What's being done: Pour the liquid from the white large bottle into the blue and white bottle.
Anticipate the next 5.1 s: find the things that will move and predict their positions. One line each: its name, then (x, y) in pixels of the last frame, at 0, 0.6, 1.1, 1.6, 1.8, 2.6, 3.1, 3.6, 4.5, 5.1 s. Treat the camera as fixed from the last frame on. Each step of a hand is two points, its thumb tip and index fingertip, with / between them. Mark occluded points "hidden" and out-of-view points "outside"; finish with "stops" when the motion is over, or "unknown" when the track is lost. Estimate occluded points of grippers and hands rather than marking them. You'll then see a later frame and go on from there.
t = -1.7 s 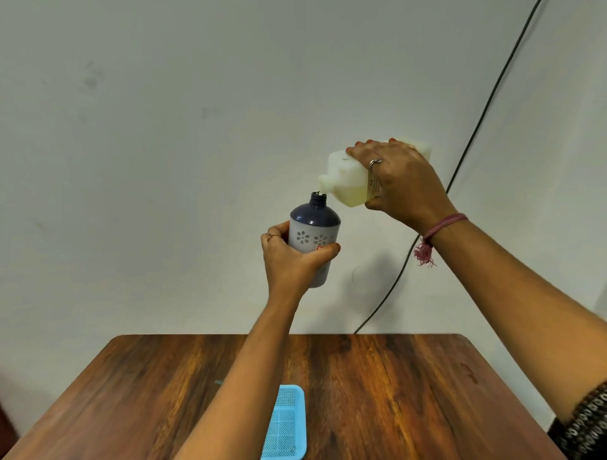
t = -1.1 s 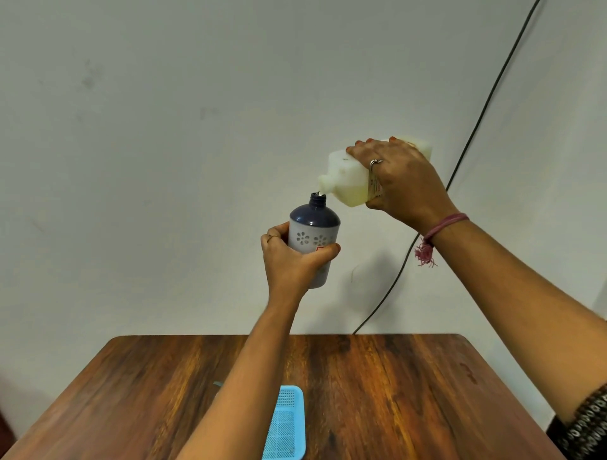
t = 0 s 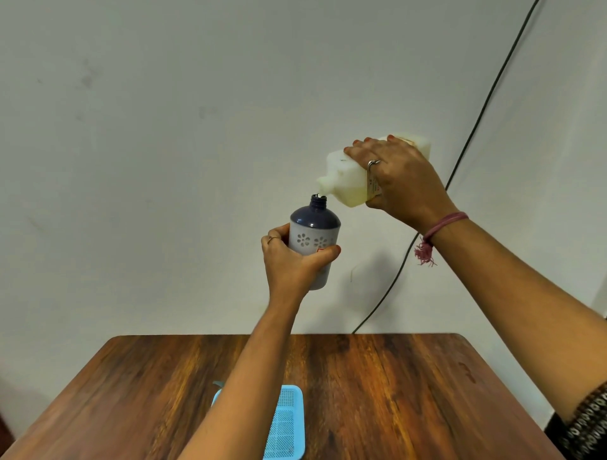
blue and white bottle: (314, 241) (315, 241) (314, 241) (314, 241) (314, 241) (315, 241) (314, 242) (312, 243) (232, 340) outside
large white bottle: (370, 172) (370, 171) (371, 168) (372, 166) (371, 166) (371, 165) (370, 165) (368, 176) (302, 322) outside
left hand: (339, 249)/(296, 226) (338, 248)/(296, 226) (340, 248)/(297, 226) (341, 249)/(297, 226) (340, 249)/(297, 228) (341, 249)/(299, 228) (341, 250)/(297, 228) (338, 252)/(294, 230) (252, 356)/(219, 318) outside
right hand: (369, 197)/(354, 149) (372, 194)/(354, 148) (373, 190)/(355, 145) (374, 189)/(355, 144) (376, 188)/(355, 144) (375, 189)/(352, 146) (376, 190)/(352, 146) (371, 203)/(353, 155) (280, 325)/(318, 292) outside

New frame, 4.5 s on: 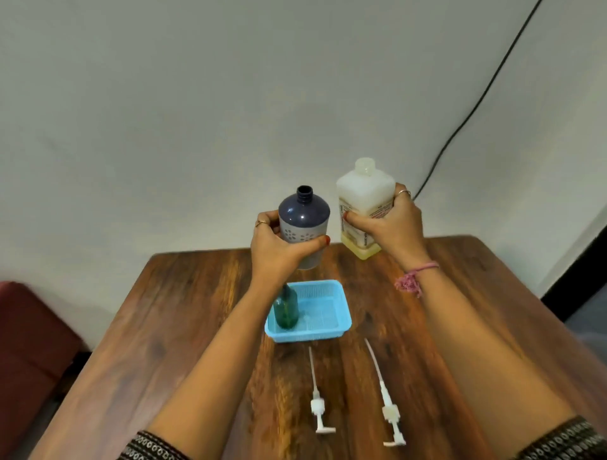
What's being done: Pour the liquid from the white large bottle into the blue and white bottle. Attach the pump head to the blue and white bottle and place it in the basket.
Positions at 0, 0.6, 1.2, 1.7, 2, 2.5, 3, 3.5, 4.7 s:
blue and white bottle: (303, 229) (279, 355) (276, 386) (278, 385) (277, 385) (279, 379) (305, 313) (334, 232) (378, 173)
large white bottle: (365, 211) (354, 351) (354, 376) stops
white pump head with straight tube: (318, 403) (318, 403) (318, 403) (318, 403) (316, 397) (315, 393) (359, 245) (382, 118) (383, 121)
left hand: (325, 240)/(286, 212) (298, 378)/(271, 339) (291, 407)/(265, 372) (294, 409)/(266, 371) (294, 408)/(271, 371) (296, 403)/(270, 366) (321, 333)/(297, 304) (353, 244)/(319, 220) (410, 178)/(356, 162)
right hand: (347, 213)/(379, 183) (332, 357)/(368, 334) (336, 390)/(377, 368) (318, 440)/(314, 412) (310, 430)/(303, 408) (313, 402)/(302, 392) (356, 250)/(358, 234) (389, 112)/(387, 101) (384, 127)/(387, 118)

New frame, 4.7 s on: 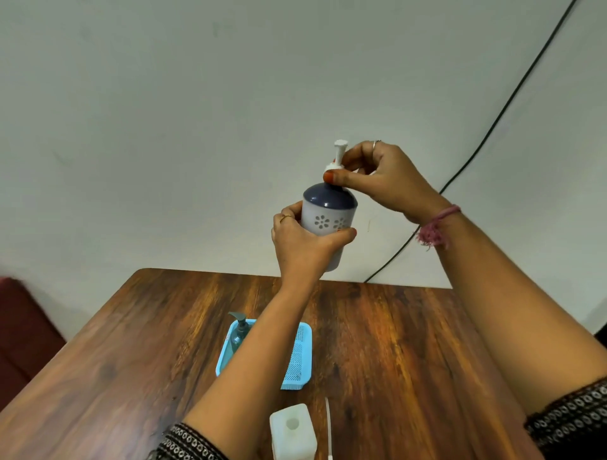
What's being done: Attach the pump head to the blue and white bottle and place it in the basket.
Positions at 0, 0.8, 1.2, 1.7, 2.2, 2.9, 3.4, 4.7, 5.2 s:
blue and white bottle: (327, 220) (325, 219) (326, 219) (325, 221) (324, 230) (321, 240) (317, 243) (280, 323) (284, 343)
white pump head with straight tube: (335, 167) (338, 168) (337, 167) (333, 173) (330, 182) (327, 192) (325, 195) (289, 296) (291, 323)
left hand: (356, 230)/(309, 205) (353, 229)/(307, 203) (355, 229)/(308, 203) (352, 230)/(305, 205) (352, 238)/(304, 213) (346, 249)/(304, 223) (345, 252)/(302, 227) (264, 347)/(254, 321) (245, 376)/(243, 363)
right hand: (325, 175)/(336, 165) (317, 177)/(329, 166) (320, 173)/(325, 171) (331, 178)/(324, 167) (327, 189)/(320, 179) (322, 196)/(314, 191) (312, 198)/(314, 193) (274, 328)/(297, 297) (277, 352)/(299, 327)

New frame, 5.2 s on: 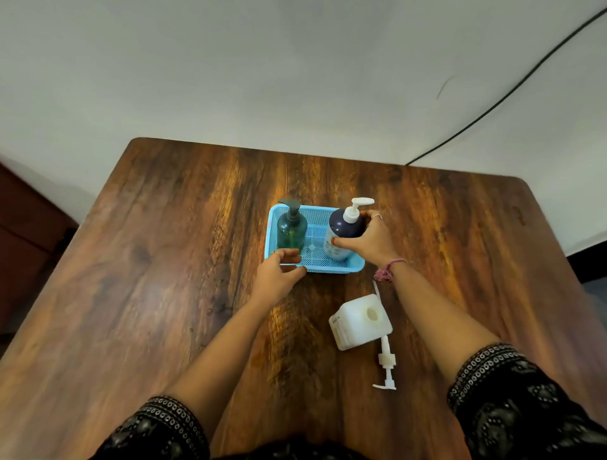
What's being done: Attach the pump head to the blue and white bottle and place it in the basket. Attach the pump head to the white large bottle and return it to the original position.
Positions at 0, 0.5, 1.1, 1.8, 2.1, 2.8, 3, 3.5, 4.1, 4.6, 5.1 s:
large white bottle: (359, 322) (359, 322) (359, 322) (359, 322) (359, 319) (362, 303) (367, 279) (394, 205) (419, 161) (441, 145) (458, 137)
white pump head with long curved tube: (386, 358) (386, 358) (386, 358) (386, 358) (388, 359) (399, 339) (433, 311) (583, 123) outside outside outside
left hand: (305, 266)/(299, 252) (307, 264)/(302, 253) (309, 266)/(307, 255) (360, 354)/(334, 282) (373, 349)/(338, 286) (381, 325)/(353, 284) (387, 297)/(358, 258) (428, 218)/(376, 168) (447, 169)/(409, 116) (475, 146)/(431, 91) (499, 132)/(452, 75)
right hand: (335, 242)/(356, 216) (330, 245)/(352, 219) (334, 245)/(358, 214) (408, 322)/(390, 310) (405, 363)/(379, 348) (402, 353)/(386, 335) (424, 326)/(421, 306) (577, 124)/(576, 101) outside outside (579, 5)/outside

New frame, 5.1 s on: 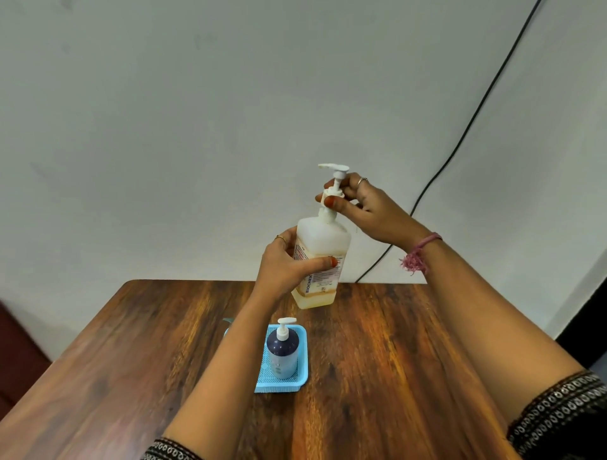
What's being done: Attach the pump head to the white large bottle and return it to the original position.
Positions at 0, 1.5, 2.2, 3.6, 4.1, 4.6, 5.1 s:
large white bottle: (320, 261) (323, 267) (322, 270) (319, 275) (322, 276) (325, 278) (325, 283)
white pump head with long curved tube: (333, 194) (336, 214) (334, 219) (328, 227) (334, 228) (337, 227) (335, 233)
left hand: (332, 257)/(306, 226) (336, 266)/(309, 236) (336, 268)/(308, 240) (331, 274)/(304, 245) (339, 276)/(311, 249) (340, 278)/(313, 249) (343, 280)/(312, 257)
right hand: (327, 198)/(326, 185) (322, 222)/(336, 202) (312, 228)/(327, 211) (320, 240)/(319, 220) (306, 229)/(332, 223) (319, 230)/(330, 224) (315, 235)/(329, 228)

